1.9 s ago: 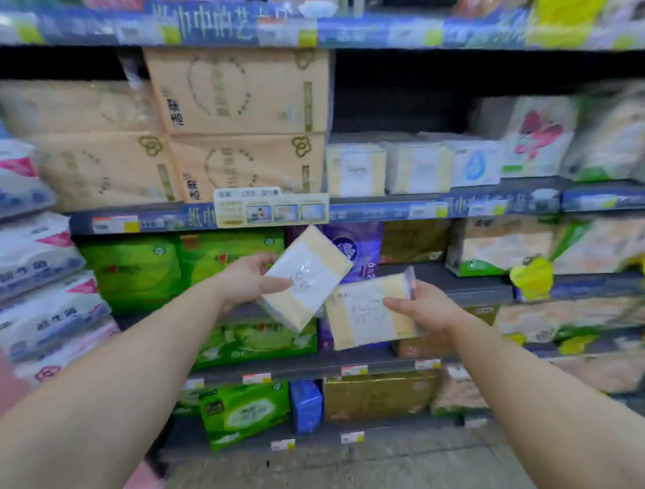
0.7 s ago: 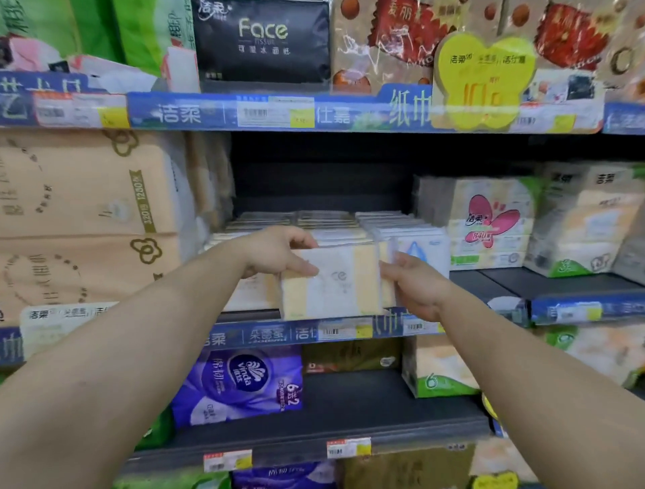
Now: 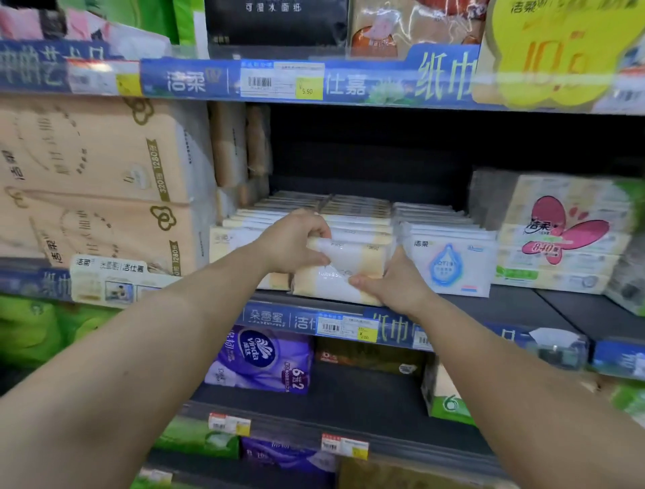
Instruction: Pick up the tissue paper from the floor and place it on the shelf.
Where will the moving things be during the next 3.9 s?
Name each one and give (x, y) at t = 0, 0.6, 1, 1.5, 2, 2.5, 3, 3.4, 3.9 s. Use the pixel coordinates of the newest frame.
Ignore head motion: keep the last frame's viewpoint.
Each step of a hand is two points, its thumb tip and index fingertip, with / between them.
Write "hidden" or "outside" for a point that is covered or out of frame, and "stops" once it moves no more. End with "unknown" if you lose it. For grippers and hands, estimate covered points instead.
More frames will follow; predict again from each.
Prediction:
left hand: (328, 260)/(330, 239) (329, 281)/(327, 226) (334, 285)/(327, 226) (327, 284)/(316, 217) (245, 353)/(222, 281) outside unknown
right hand: (349, 280)/(374, 253) (370, 256)/(397, 236) (372, 260)/(400, 236) (373, 261)/(403, 216) (278, 330)/(275, 293) outside unknown

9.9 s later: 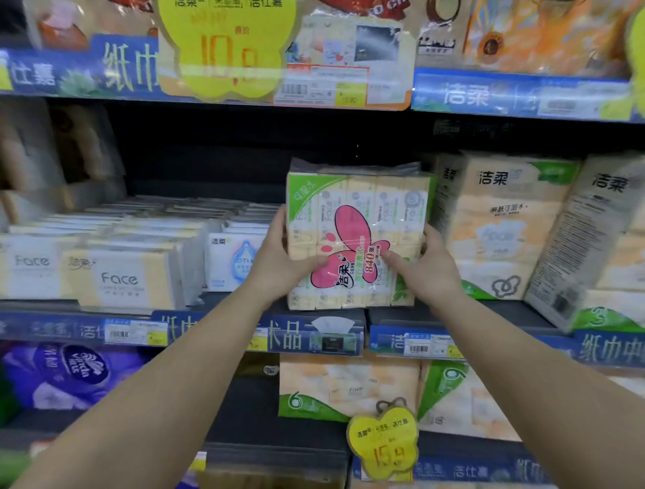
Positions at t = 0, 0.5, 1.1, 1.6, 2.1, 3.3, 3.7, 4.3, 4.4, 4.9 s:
pink butterfly tissue multipack: (357, 238) (363, 215) (366, 236) (374, 233) (362, 238) stops
left hand: (329, 262)/(294, 205) (322, 193)/(315, 161) (331, 273)/(303, 240) (340, 269)/(314, 240) (253, 321)/(226, 282) unknown
right hand: (381, 247)/(414, 222) (390, 234)/(448, 221) (394, 268)/(429, 243) (400, 259)/(443, 228) (266, 304)/(276, 267) unknown

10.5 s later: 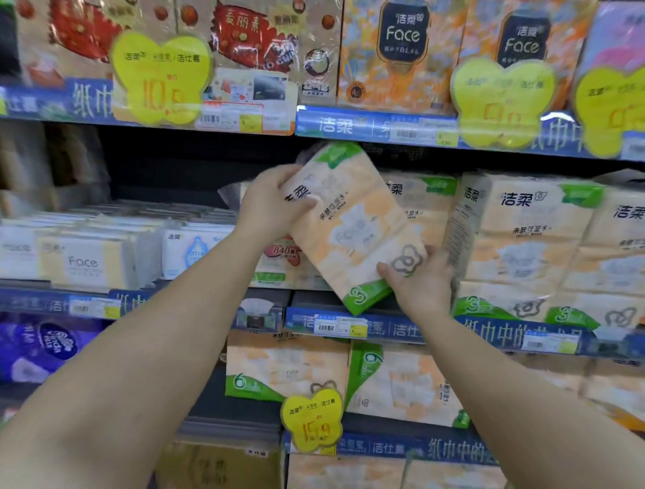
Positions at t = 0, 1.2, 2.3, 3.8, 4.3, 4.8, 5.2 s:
orange and green tissue three-pack: (355, 227) (423, 237) (424, 243) stops
left hand: (314, 197)/(304, 168) (397, 295)/(360, 247) (292, 342)/(270, 298) unknown
right hand: (382, 262)/(427, 247) (427, 275)/(452, 244) (311, 324)/(316, 294) unknown

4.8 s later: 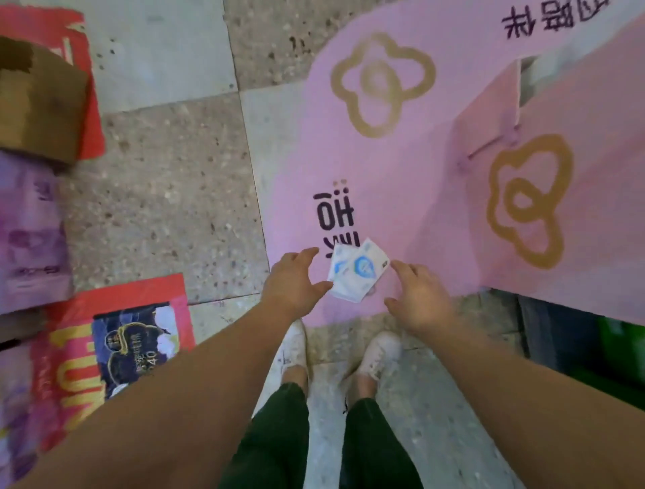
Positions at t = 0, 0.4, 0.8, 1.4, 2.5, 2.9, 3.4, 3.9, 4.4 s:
left hand: (331, 282)/(313, 245) (342, 280)/(322, 266) (348, 277)/(337, 272) (357, 286)/(320, 254) unknown
right hand: (387, 298)/(393, 260) (376, 280)/(388, 251) (360, 274)/(363, 248) (379, 279)/(383, 266) unknown

